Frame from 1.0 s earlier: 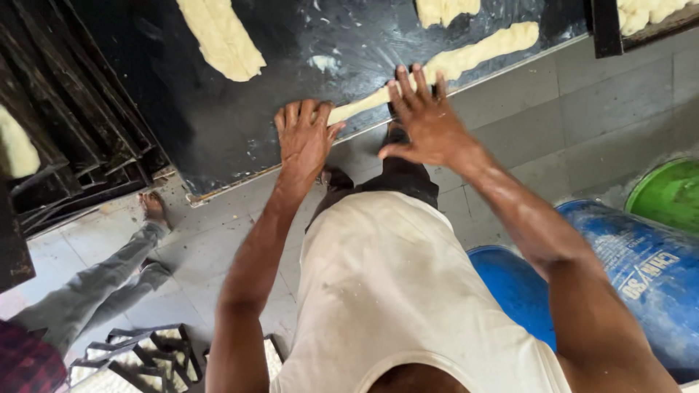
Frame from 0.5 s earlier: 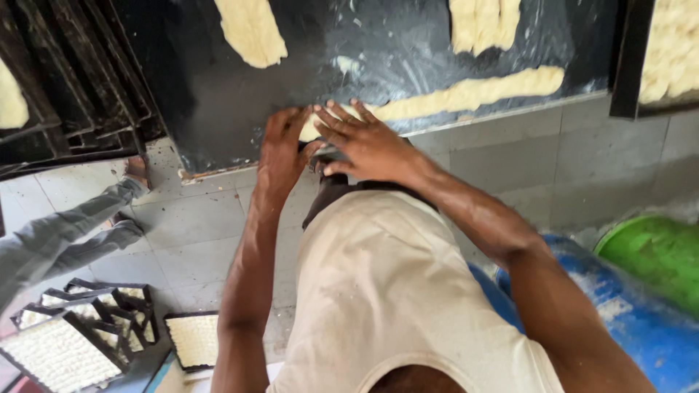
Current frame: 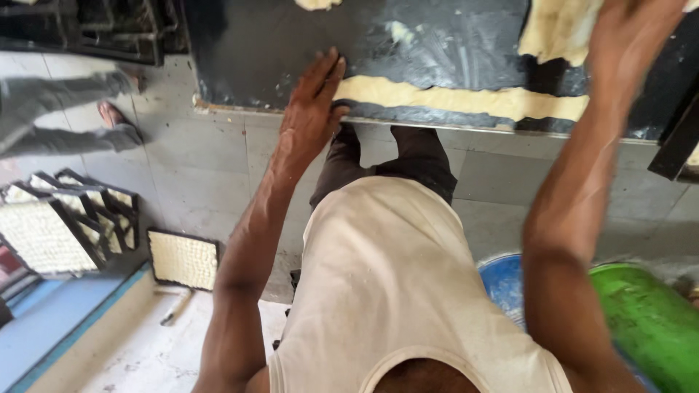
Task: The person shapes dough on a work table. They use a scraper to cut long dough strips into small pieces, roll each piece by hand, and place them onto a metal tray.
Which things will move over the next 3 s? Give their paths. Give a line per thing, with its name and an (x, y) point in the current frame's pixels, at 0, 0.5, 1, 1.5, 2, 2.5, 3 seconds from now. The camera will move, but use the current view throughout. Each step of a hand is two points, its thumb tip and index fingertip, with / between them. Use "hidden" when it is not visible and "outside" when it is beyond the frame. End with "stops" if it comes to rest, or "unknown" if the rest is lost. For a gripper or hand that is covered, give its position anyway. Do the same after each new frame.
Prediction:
green-handled scraper: hidden (365, 30) (472, 56) (569, 40) (681, 44) (690, 28) hidden
small dough piece: hidden hidden (326, 90) (341, 97) (414, 75) (421, 64) (470, 54)
left hand: (356, 117)/(343, 73) (355, 109)/(343, 71) (322, 96)/(323, 64) (345, 109)/(348, 82) (423, 83)/(425, 53) (428, 73)/(429, 48) (472, 67)/(474, 48)
right hand: (604, 11)/outside (379, 46)/(385, 8) (469, 59)/(476, 36) (536, 55)/(557, 24) (647, 49)/(688, 14) (683, 38)/outside (617, 97)/(623, 73)

